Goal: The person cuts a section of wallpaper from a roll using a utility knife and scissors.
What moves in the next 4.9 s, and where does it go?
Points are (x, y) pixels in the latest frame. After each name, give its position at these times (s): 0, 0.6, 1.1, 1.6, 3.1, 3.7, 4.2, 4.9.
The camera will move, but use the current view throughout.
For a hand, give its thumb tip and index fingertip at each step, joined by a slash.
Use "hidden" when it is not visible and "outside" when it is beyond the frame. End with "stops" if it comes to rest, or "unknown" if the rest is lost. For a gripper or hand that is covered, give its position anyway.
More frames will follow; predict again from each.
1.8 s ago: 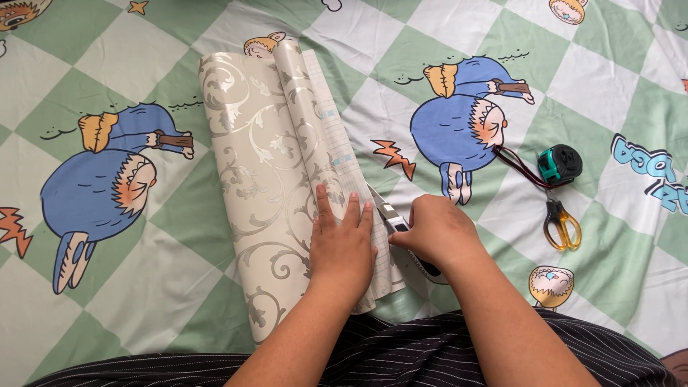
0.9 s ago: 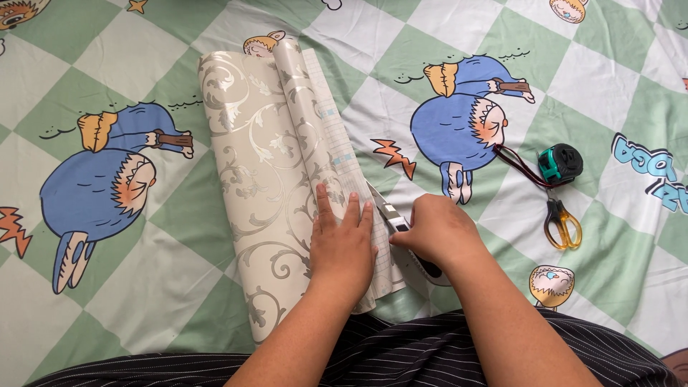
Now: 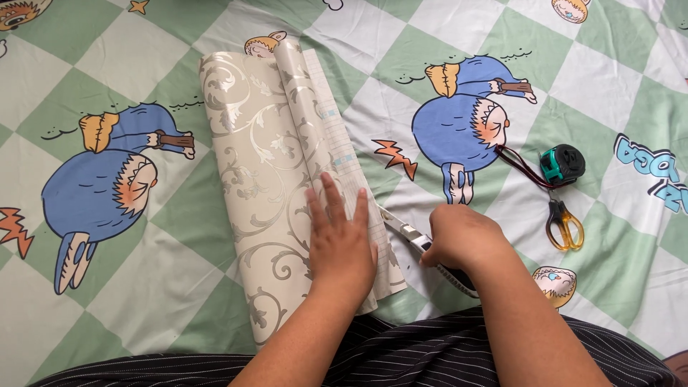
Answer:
black and white utility knife: (421, 243) (426, 245) (402, 234) (404, 231) (404, 225) (410, 230) (403, 225) (413, 229)
left hand: (374, 243)/(363, 184) (363, 254)/(338, 206) (371, 256)/(350, 201) (373, 252)/(353, 197) stops
right hand: (426, 265)/(442, 244) (432, 267)/(443, 245) (401, 250)/(416, 234) (407, 248)/(422, 241) (400, 241)/(418, 226) (410, 247)/(425, 239) (400, 243)/(419, 231) (411, 245)/(428, 234)

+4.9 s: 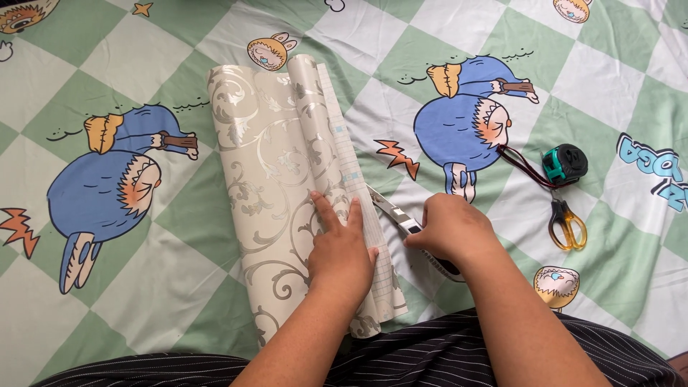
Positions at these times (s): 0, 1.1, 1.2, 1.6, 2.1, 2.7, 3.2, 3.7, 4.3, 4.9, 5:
black and white utility knife: (414, 229) (405, 218) (408, 222) (411, 221) (406, 215) (401, 209) (405, 209) (402, 207) (403, 212) (395, 221) (395, 225)
right hand: (412, 246)/(429, 234) (398, 232)/(419, 219) (402, 238)/(422, 228) (406, 237)/(424, 227) (404, 236)/(425, 225) (391, 222)/(414, 211) (395, 223)/(421, 214) (395, 222)/(419, 212) (394, 226)/(418, 213) (386, 235)/(412, 226) (389, 242)/(414, 234)

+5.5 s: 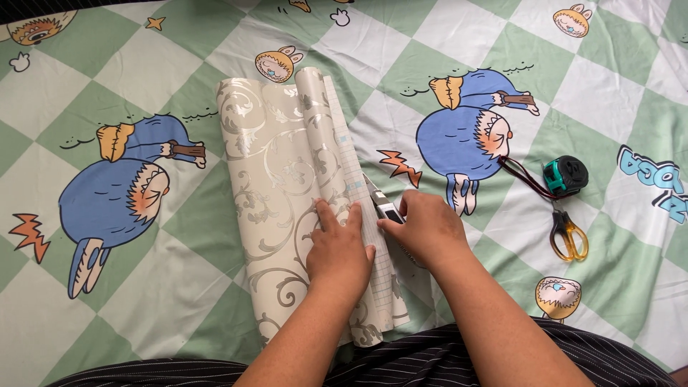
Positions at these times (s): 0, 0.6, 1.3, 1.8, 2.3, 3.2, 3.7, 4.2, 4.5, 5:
cream patterned wallpaper roll: (304, 209) (304, 209) (307, 209) (306, 209) (306, 210) (305, 211) (313, 214) (325, 215) stops
black and white utility knife: (392, 215) (395, 212) (400, 215) (396, 213) (396, 211) (399, 210) (410, 219) (416, 228) stops
left hand: (371, 251)/(353, 204) (372, 253)/(354, 204) (374, 253)/(356, 204) (374, 254)/(355, 205) (373, 254)/(354, 205) (373, 256)/(355, 207) (378, 266)/(362, 213) (380, 280)/(379, 220) (377, 282)/(377, 222) (388, 263)/(372, 207)
right hand: (381, 226)/(408, 218) (385, 224)/(410, 216) (393, 229)/(417, 225) (388, 224)/(413, 219) (387, 221)/(411, 215) (388, 218)/(413, 213) (404, 233)/(427, 227) (409, 241)/(435, 234) stops

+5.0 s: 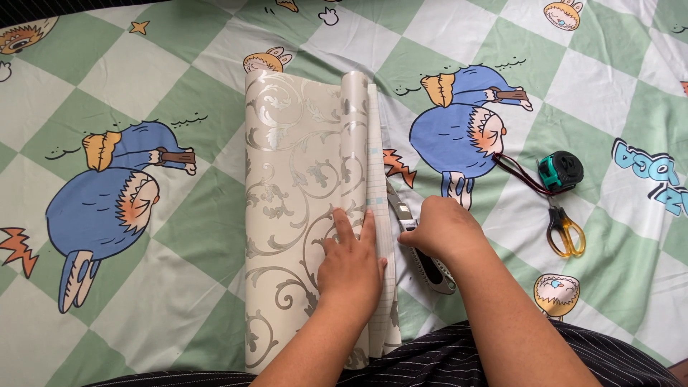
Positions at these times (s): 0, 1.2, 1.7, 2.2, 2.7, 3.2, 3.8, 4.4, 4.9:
black and white utility knife: (410, 227) (408, 222) (410, 223) (407, 214) (409, 210) (410, 208) (412, 212) (410, 205) (406, 200)
right hand: (404, 242)/(431, 231) (401, 234)/(427, 227) (403, 235)/(430, 228) (398, 229)/(427, 226) (399, 223)/(424, 221) (400, 219)/(426, 218) (402, 225)/(432, 222) (404, 223)/(426, 215) (403, 217)/(421, 212)

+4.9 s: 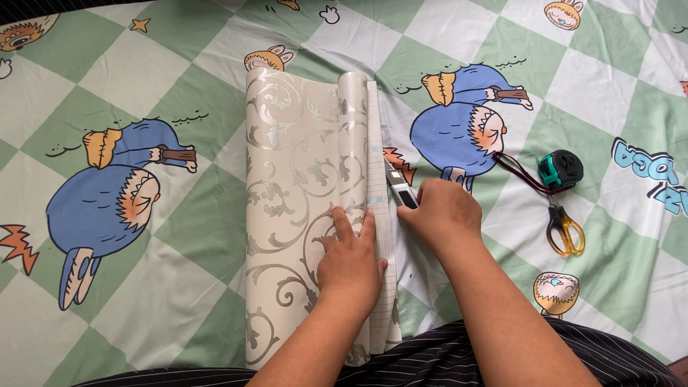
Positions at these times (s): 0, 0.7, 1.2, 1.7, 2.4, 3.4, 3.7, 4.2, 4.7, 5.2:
black and white utility knife: (405, 197) (408, 193) (411, 193) (413, 194) (413, 194) (412, 191) (409, 187) stops
left hand: (385, 266)/(367, 211) (383, 267)/(365, 212) (384, 266)/(366, 212) (385, 266)/(367, 212) (384, 267)/(366, 212) (385, 266)/(367, 212) (385, 266)/(367, 212) (385, 266)/(367, 211) (381, 233)/(372, 211) (381, 244)/(374, 198)
right hand: (402, 214)/(421, 209) (405, 207)/(424, 202) (406, 206)/(426, 203) (409, 207)/(430, 205) (407, 213)/(429, 212) (407, 201)/(428, 200) (406, 202)/(426, 202) (406, 205)/(428, 203) (404, 196)/(423, 193) (404, 199)/(423, 193)

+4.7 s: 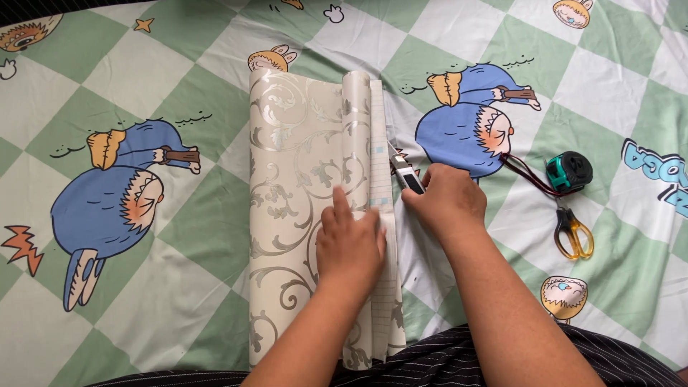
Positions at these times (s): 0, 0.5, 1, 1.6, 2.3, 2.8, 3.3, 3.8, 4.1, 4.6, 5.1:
left hand: (382, 233)/(373, 211) (382, 244)/(375, 198) (378, 248)/(373, 200) (376, 255)/(371, 208) stops
right hand: (406, 196)/(424, 193) (406, 199)/(424, 193) (406, 198)/(427, 193) (406, 206)/(427, 207) (405, 201)/(426, 201) (405, 199)/(426, 199) (404, 199)/(426, 202) (408, 197)/(428, 199) (406, 190)/(428, 191) stops

